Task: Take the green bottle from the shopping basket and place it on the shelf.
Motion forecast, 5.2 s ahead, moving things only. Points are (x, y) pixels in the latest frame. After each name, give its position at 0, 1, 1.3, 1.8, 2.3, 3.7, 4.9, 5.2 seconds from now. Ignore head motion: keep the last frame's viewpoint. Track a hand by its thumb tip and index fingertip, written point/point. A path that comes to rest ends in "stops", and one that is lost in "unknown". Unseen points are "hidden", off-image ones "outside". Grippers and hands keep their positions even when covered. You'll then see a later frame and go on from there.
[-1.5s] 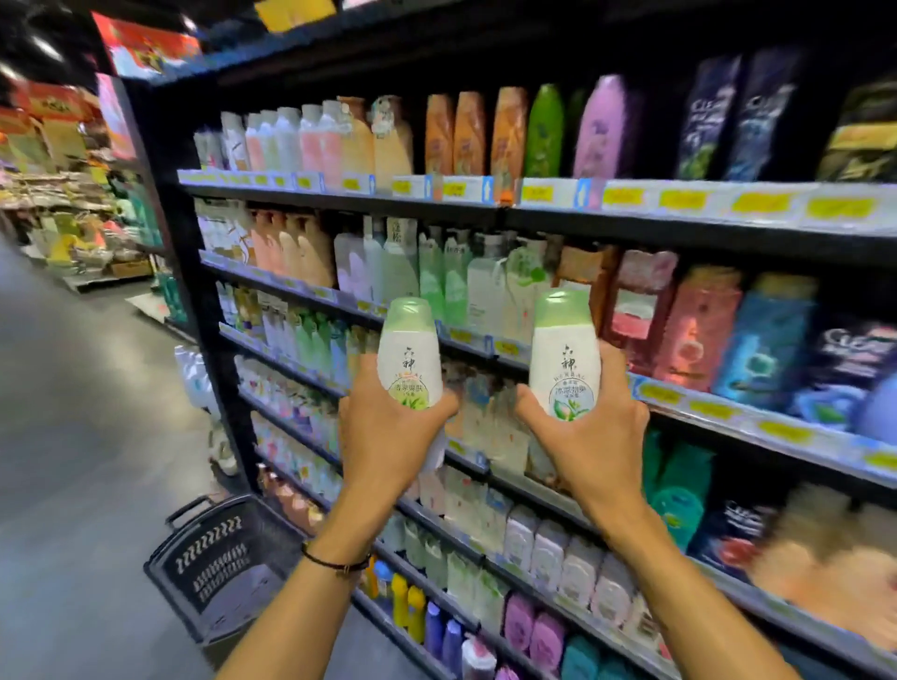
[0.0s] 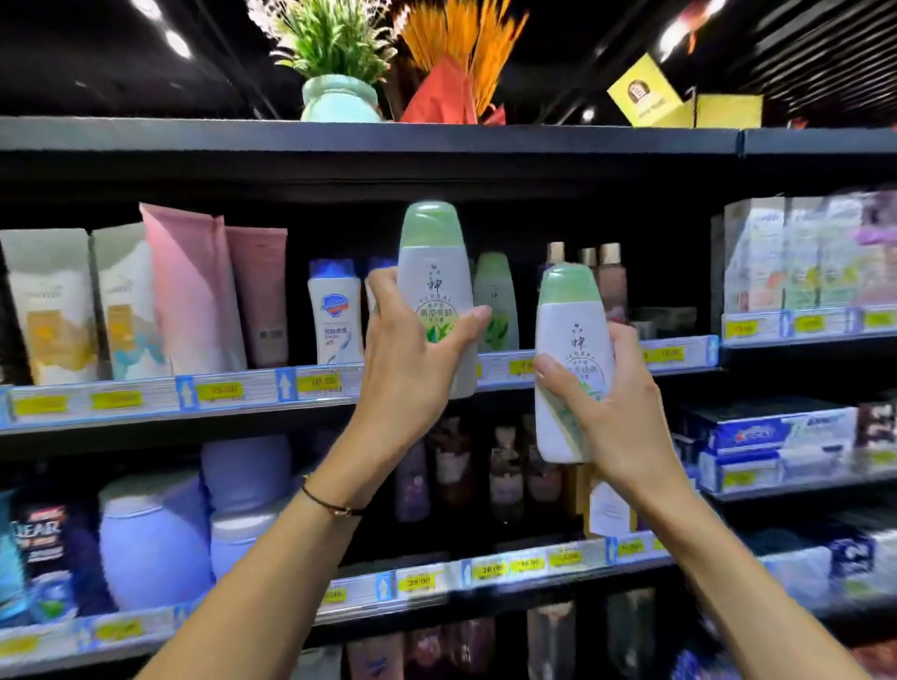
white bottle with green cap and green leaf label: (436, 299) (476, 300) (465, 308) (447, 313) (444, 304) stops
white bottle with green cap and blue-green label: (572, 362) (572, 277) (562, 271) (521, 278) (499, 300) hidden hidden hidden
left hand: (489, 308)/(424, 285) (490, 311)/(488, 243) (475, 324)/(460, 249) (456, 321)/(434, 268) (420, 314)/(409, 304) outside unknown
right hand: (538, 360)/(575, 336) (580, 273)/(590, 263) (572, 267)/(581, 258) (519, 277)/(536, 266) (494, 303)/(513, 296) (203, 572)/(209, 496) outside outside

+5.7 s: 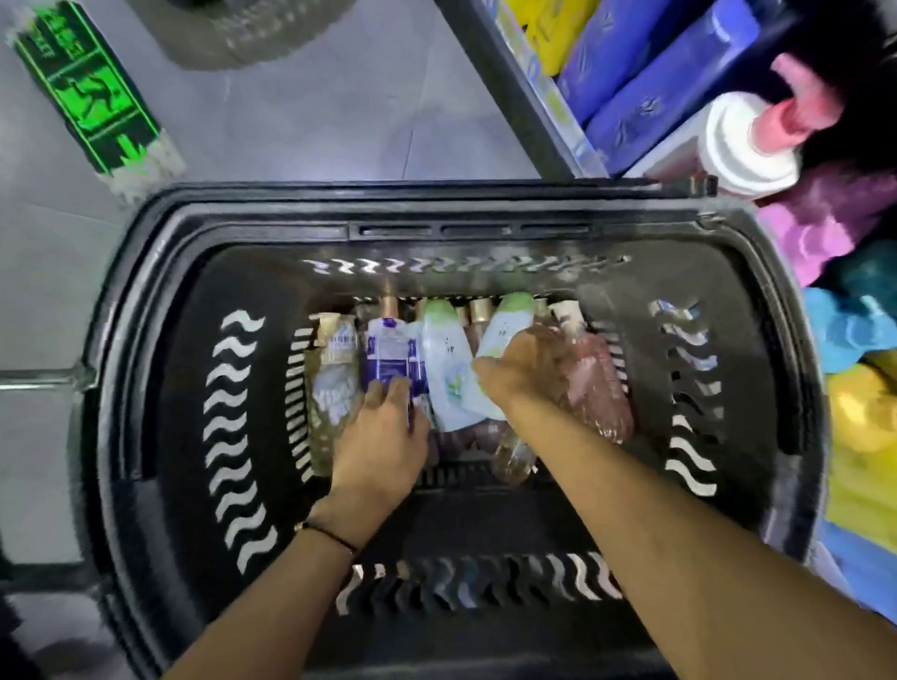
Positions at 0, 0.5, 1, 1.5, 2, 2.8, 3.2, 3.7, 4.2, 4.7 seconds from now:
white bottle with green cap and blue-green label: (447, 365) (460, 348) (417, 432) hidden hidden hidden hidden hidden hidden hidden
white bottle with green cap and green leaf label: (500, 348) (571, 368) (587, 410) hidden hidden hidden hidden hidden hidden hidden
left hand: (419, 406)/(407, 386) (483, 356)/(427, 338) (446, 421)/(430, 403) unknown
right hand: (480, 366)/(532, 343) (555, 376)/(582, 357) (559, 409)/(580, 372) unknown

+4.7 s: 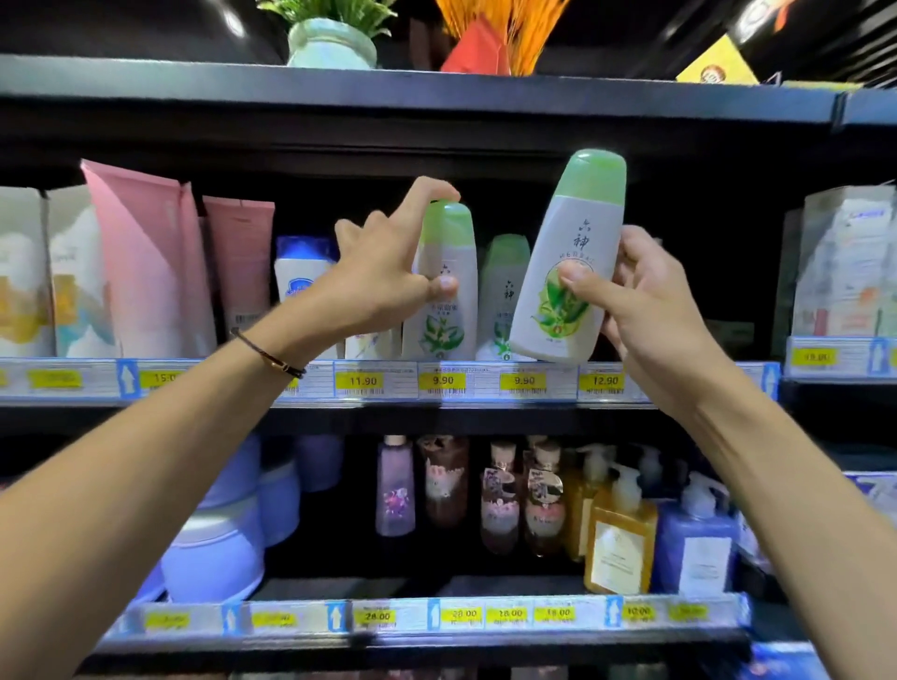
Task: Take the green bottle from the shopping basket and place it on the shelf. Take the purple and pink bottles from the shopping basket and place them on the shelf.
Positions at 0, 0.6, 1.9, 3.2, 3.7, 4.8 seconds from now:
white bottle with green cap and green leaf label: (569, 258) (543, 263) (506, 298) hidden hidden hidden
left hand: (460, 282)/(455, 207) (452, 290)/(443, 209) (374, 392)/(368, 354) unknown
right hand: (562, 269)/(571, 240) (542, 274)/(557, 246) (509, 316)/(535, 307) outside outside outside

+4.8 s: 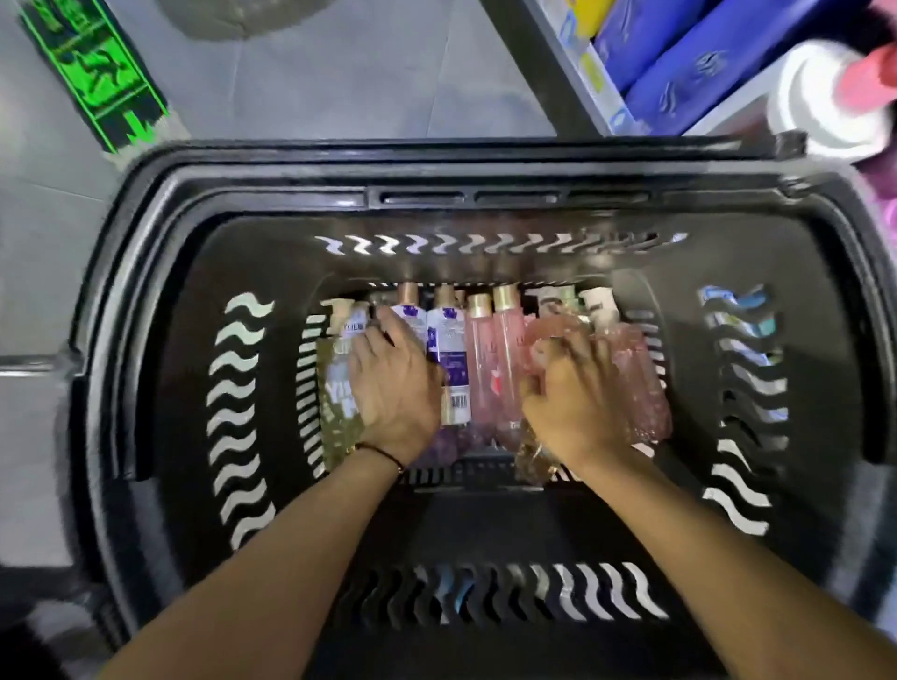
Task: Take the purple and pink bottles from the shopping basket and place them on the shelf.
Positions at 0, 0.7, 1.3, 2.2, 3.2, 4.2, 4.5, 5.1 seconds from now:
purple and white LUX bottle: (406, 351) (364, 422) (359, 446) hidden hidden hidden hidden hidden
pink LUX bottle with gold cap: (510, 362) (513, 358) (553, 380) hidden hidden hidden hidden hidden
left hand: (437, 368)/(375, 308) (398, 419)/(395, 395) (425, 477)/(404, 429) unknown
right hand: (530, 373)/(534, 359) (484, 332)/(520, 344) (498, 346)/(541, 319) unknown

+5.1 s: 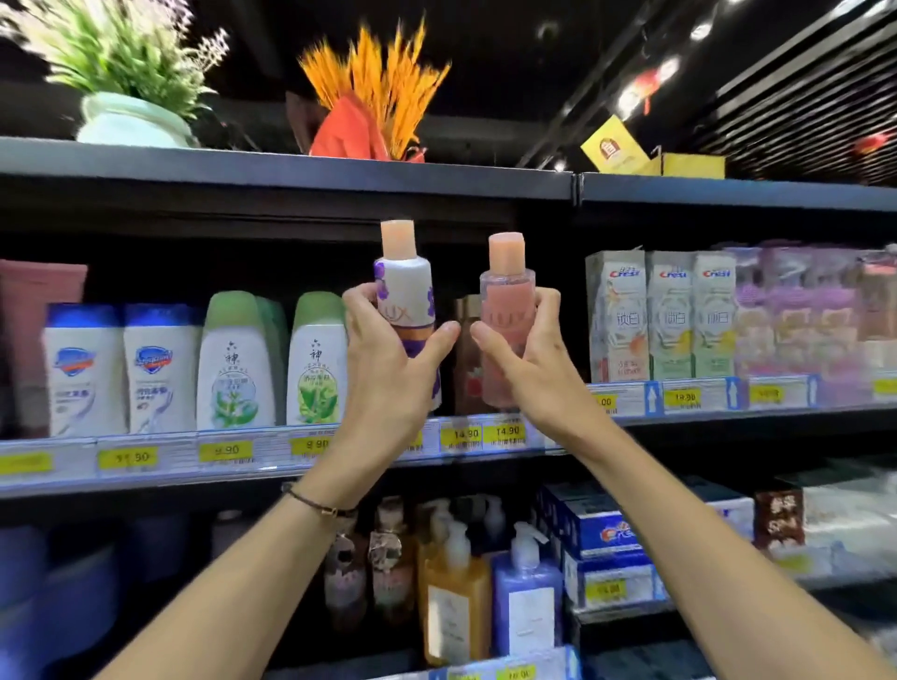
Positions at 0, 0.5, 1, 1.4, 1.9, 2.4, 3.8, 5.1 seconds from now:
purple and white LUX bottle: (406, 315) (406, 349) (411, 349) stops
pink LUX bottle with gold cap: (507, 321) (497, 341) (498, 338) (490, 341) (485, 352) stops
left hand: (454, 325)/(393, 297) (463, 371)/(389, 337) (456, 396)/(392, 358) (451, 362)/(401, 342) (375, 450)/(365, 415) (370, 454)/(363, 420) unknown
right hand: (473, 325)/(507, 308) (484, 328)/(503, 332) (490, 321)/(506, 326) (480, 327)/(497, 325) (470, 372)/(502, 343) (487, 369)/(520, 325) unknown

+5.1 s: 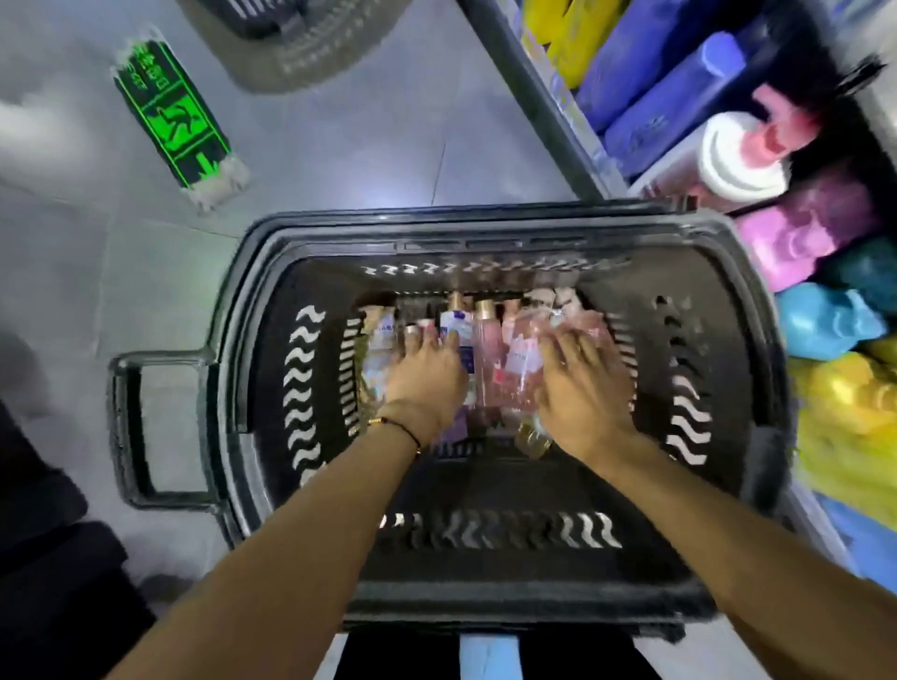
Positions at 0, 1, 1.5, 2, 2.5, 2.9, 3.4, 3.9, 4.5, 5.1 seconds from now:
purple and white LUX bottle: (457, 344) (402, 400) (387, 398) hidden hidden hidden hidden hidden hidden hidden
pink LUX bottle with gold cap: (488, 359) (477, 359) (509, 362) hidden hidden hidden hidden hidden hidden hidden
left hand: (459, 369)/(444, 335) (419, 410)/(390, 382) (415, 428)/(374, 383) unknown
right hand: (536, 388)/(541, 326) (465, 365)/(493, 355) (467, 367)/(515, 332) unknown

